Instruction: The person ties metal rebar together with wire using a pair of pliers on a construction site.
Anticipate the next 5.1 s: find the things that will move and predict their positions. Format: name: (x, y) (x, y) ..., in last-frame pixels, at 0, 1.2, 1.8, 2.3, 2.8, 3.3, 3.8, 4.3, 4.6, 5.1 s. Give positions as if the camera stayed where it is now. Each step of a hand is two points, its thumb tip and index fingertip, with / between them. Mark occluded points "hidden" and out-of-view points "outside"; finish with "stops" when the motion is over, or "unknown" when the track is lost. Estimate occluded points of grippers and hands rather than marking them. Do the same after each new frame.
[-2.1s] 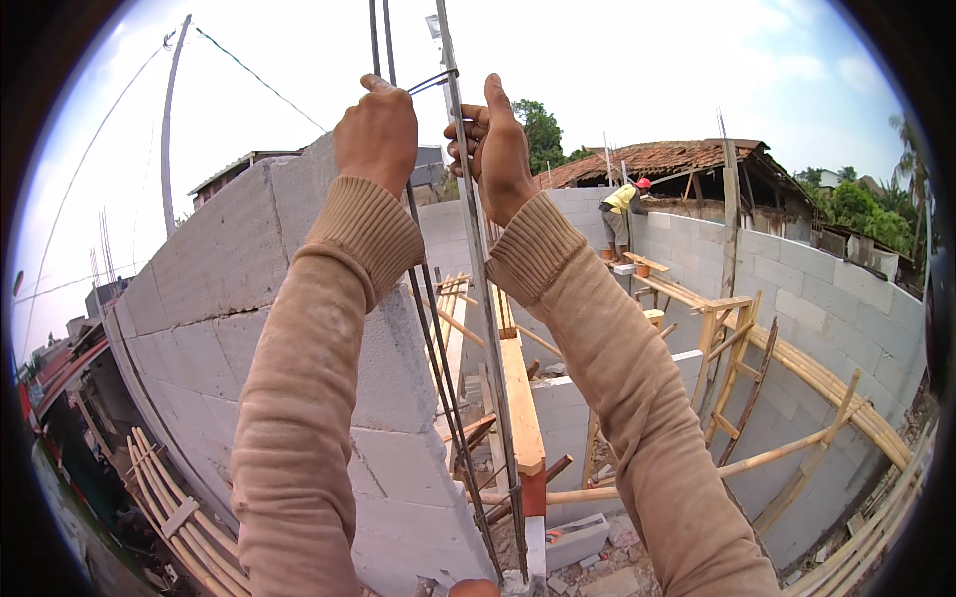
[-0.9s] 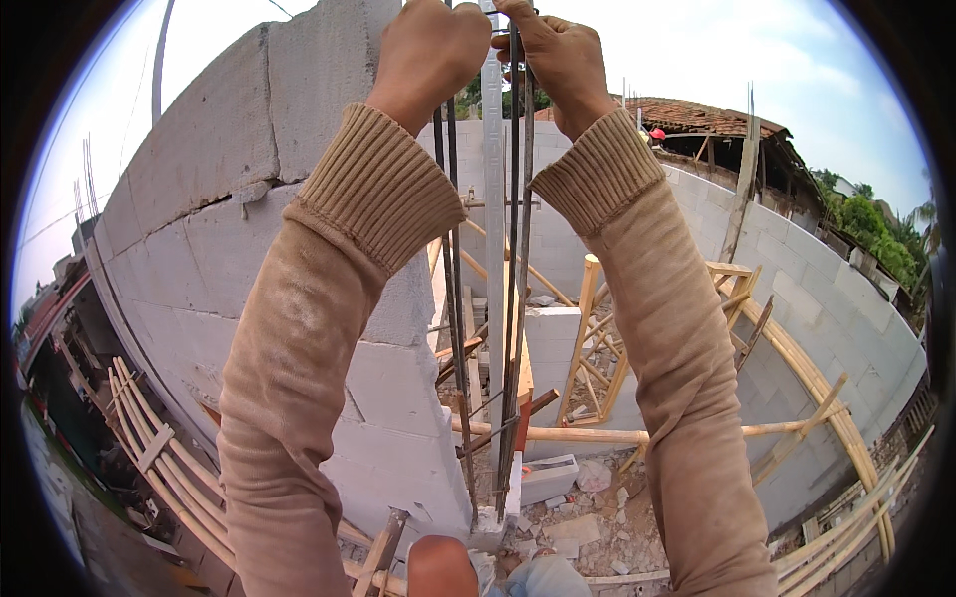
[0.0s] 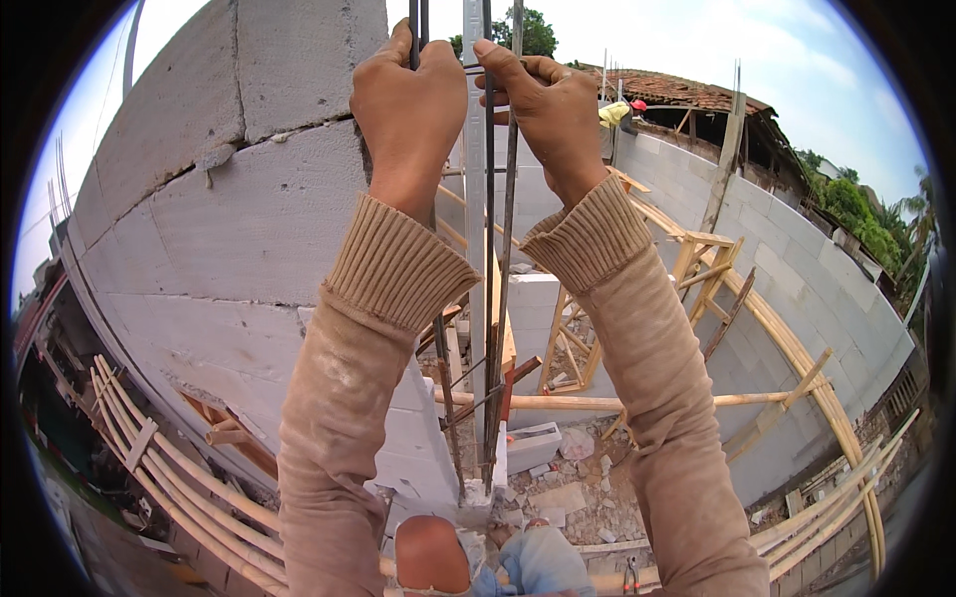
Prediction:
rectangular steel rebar stirrup: (469, 69) (478, 129) (479, 131) (468, 124) (461, 129) (455, 136) (458, 139) (469, 133) stops
left hand: (434, 56)/(413, 35) (435, 142)/(409, 127) (484, 164)/(471, 156) (489, 153)/(503, 149) (485, 153)/(506, 159) (470, 143)/(509, 182) (461, 188)/(393, 127) (412, 172)/(411, 89) (411, 176)/(423, 101) (417, 161)/(415, 92)
right hand: (481, 62)/(491, 77) (536, 122)/(498, 113) (498, 122)/(486, 113) (511, 115)/(495, 103) (502, 125)/(482, 107) (504, 147)/(489, 91) (495, 136)/(478, 115) (475, 158)/(503, 106) (473, 170)/(507, 105) (483, 159)/(506, 142)

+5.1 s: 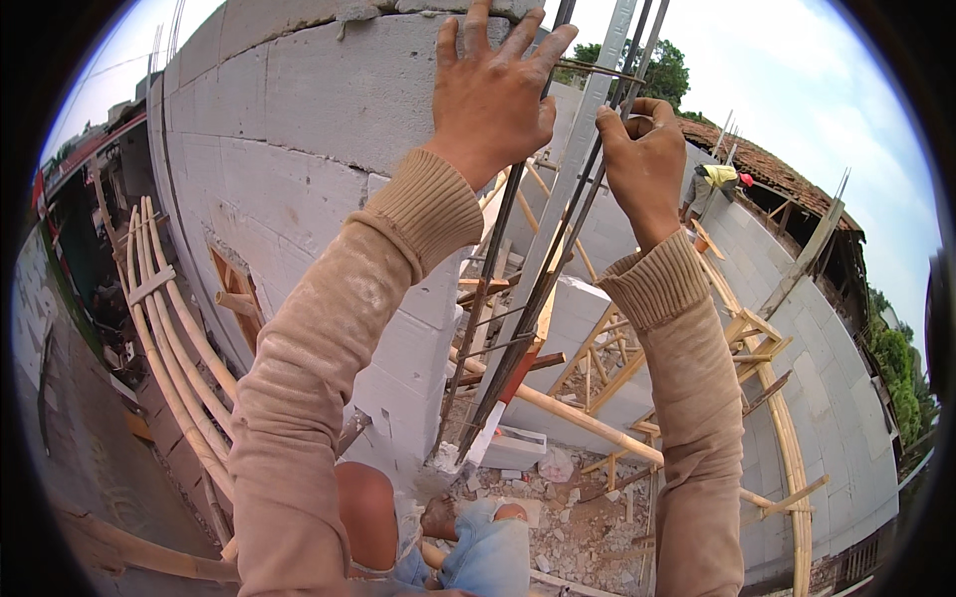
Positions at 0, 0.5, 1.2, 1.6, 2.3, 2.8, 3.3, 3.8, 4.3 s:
thin tie wire: hidden hidden hidden hidden hidden (238, 493) (257, 499) (322, 485) (346, 514)
left hand: (542, 83)/(563, 24) (535, 87)/(561, 26) (577, 430)/(566, 253) (631, 467)/(625, 338) (534, 428)/(561, 362) (250, 504)/(236, 510) (263, 508)/(266, 510) (316, 481)/(317, 485) (337, 504)/(335, 506)
right hand: (600, 110)/(624, 109) (614, 116)/(603, 136) (620, 502)/(643, 497) outside outside (603, 578)/(623, 573) (598, 560)/(617, 554) (360, 498)/(356, 483) (350, 516)/(350, 515)

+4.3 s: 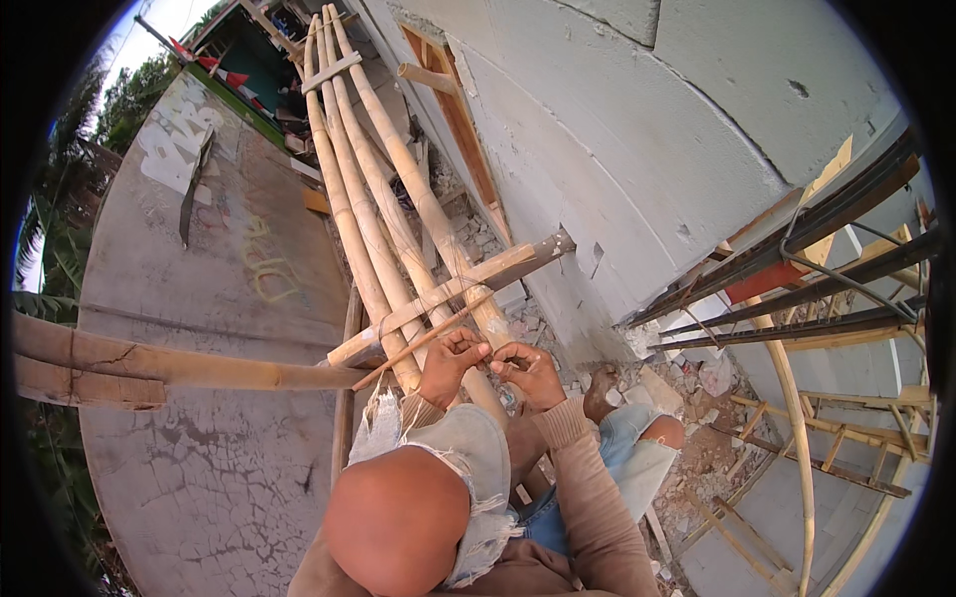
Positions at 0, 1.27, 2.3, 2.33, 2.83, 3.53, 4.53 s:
thin tie wire: (490, 360) (690, 457) (605, 407) (600, 405) (502, 360) (488, 350) (512, 348)
left hand: (485, 345)/(481, 345) (421, 308)/(413, 305) (493, 343)/(510, 321) (496, 342)/(522, 322) (433, 276)/(470, 270) (391, 260)/(432, 246) (494, 285)/(516, 262)
right hand: (493, 364)/(495, 362) (688, 450)/(684, 455) (622, 398)/(617, 402) (615, 394)/(610, 398) (530, 405)/(525, 404) (541, 408)/(532, 395) (534, 378)/(519, 377)

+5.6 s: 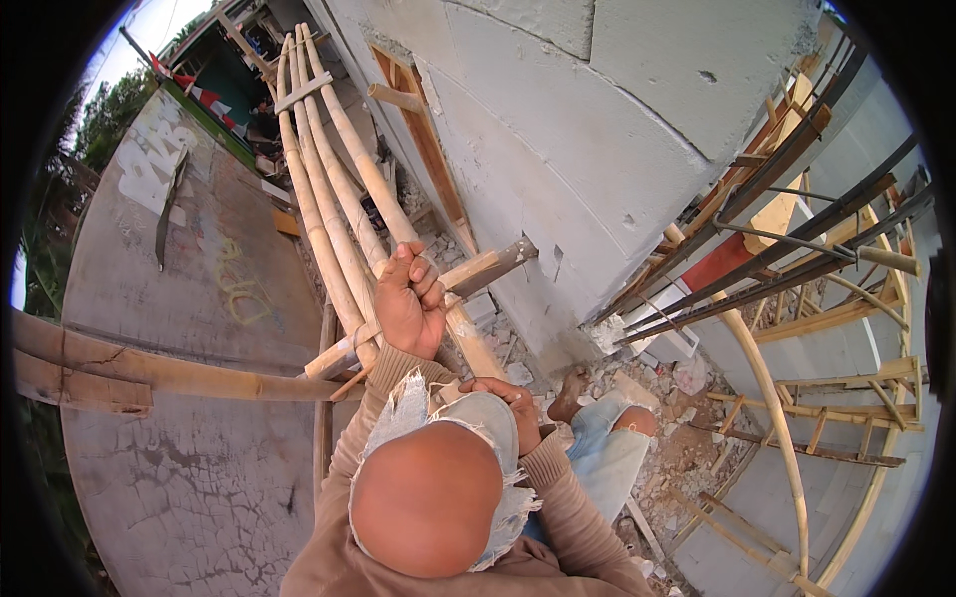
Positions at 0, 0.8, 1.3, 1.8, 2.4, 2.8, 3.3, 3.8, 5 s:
thin tie wire: (441, 328) (528, 268) hidden hidden hidden hidden hidden hidden hidden
left hand: (399, 243)/(416, 245) (451, 115)/(477, 130) unknown
right hand: (477, 389)/(462, 391) (525, 380)/(539, 360) unknown

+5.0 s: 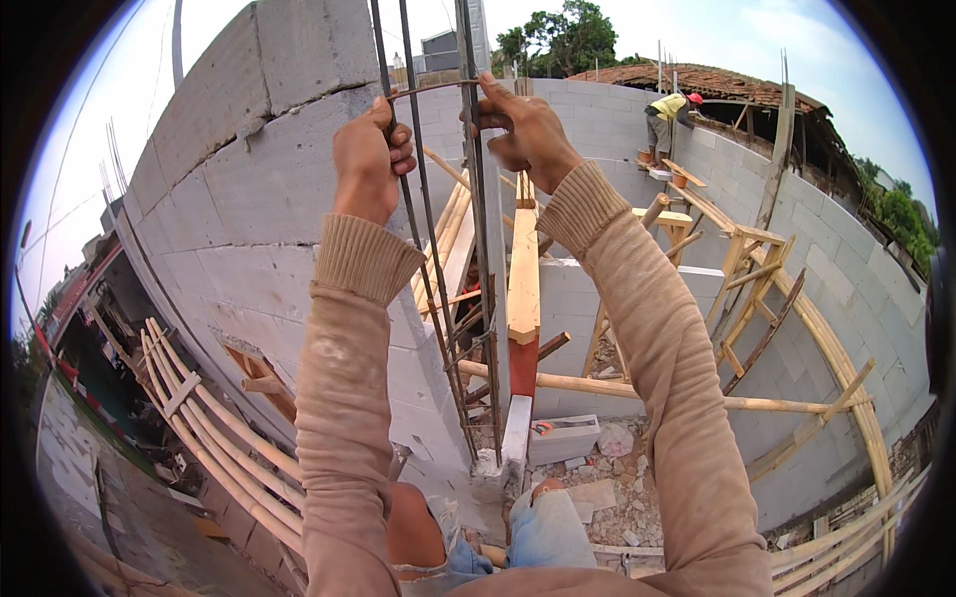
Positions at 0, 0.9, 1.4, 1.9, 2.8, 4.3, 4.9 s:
thin tie wire: (481, 78) (456, 56) (436, 124) (434, 126) (444, 124) (430, 148) (430, 122)
left hand: (383, 97)/(388, 120) (382, 99)/(392, 121) (382, 97)/(404, 105) (379, 98)/(391, 121) (382, 100)/(407, 108) (402, 111)/(414, 114) (391, 119)/(409, 112)
right hand: (490, 75)/(472, 123) (492, 97)/(483, 126) (451, 158)/(451, 155) (420, 150)/(415, 160) (451, 145)/(460, 152) (453, 180)/(456, 164) (455, 138)/(452, 134)

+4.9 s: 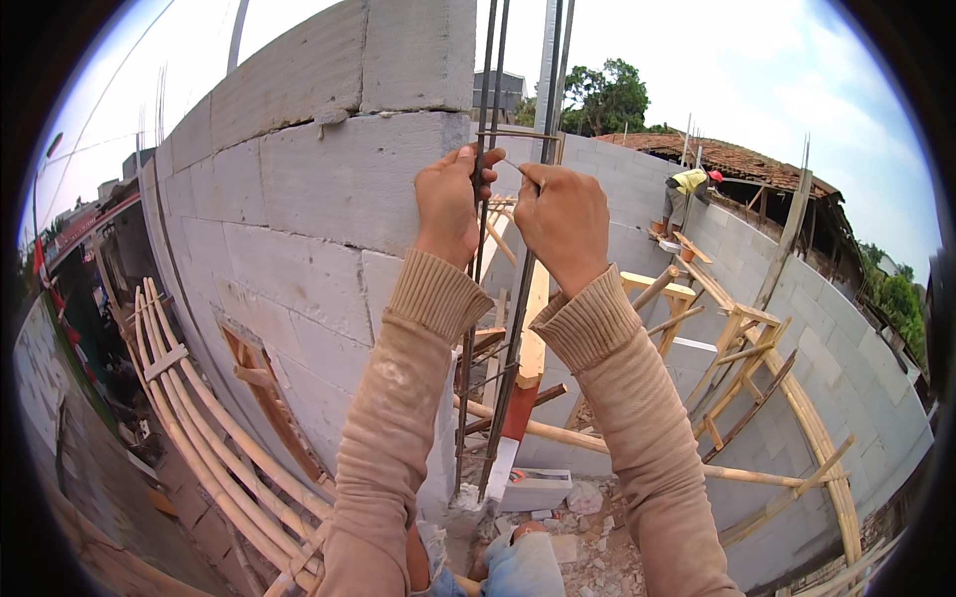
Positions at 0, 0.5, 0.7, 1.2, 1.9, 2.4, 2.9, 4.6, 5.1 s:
thin tie wire: (508, 161) (496, 143) (498, 138) (491, 133) (470, 116) (495, 102) (490, 110) hidden hidden
left hand: (470, 148)/(487, 146) (477, 143)/(480, 138) (482, 142)/(483, 135) (485, 134)/(483, 126) (486, 128)/(482, 126) (487, 128)/(492, 126) (481, 129)/(498, 128) unknown
right hand: (531, 183)/(525, 178) (518, 159)/(520, 164) (516, 155)/(526, 154) (510, 144)/(521, 147) (480, 99)/(478, 91) (528, 88)/(519, 66) (528, 102)/(511, 93) outside outside

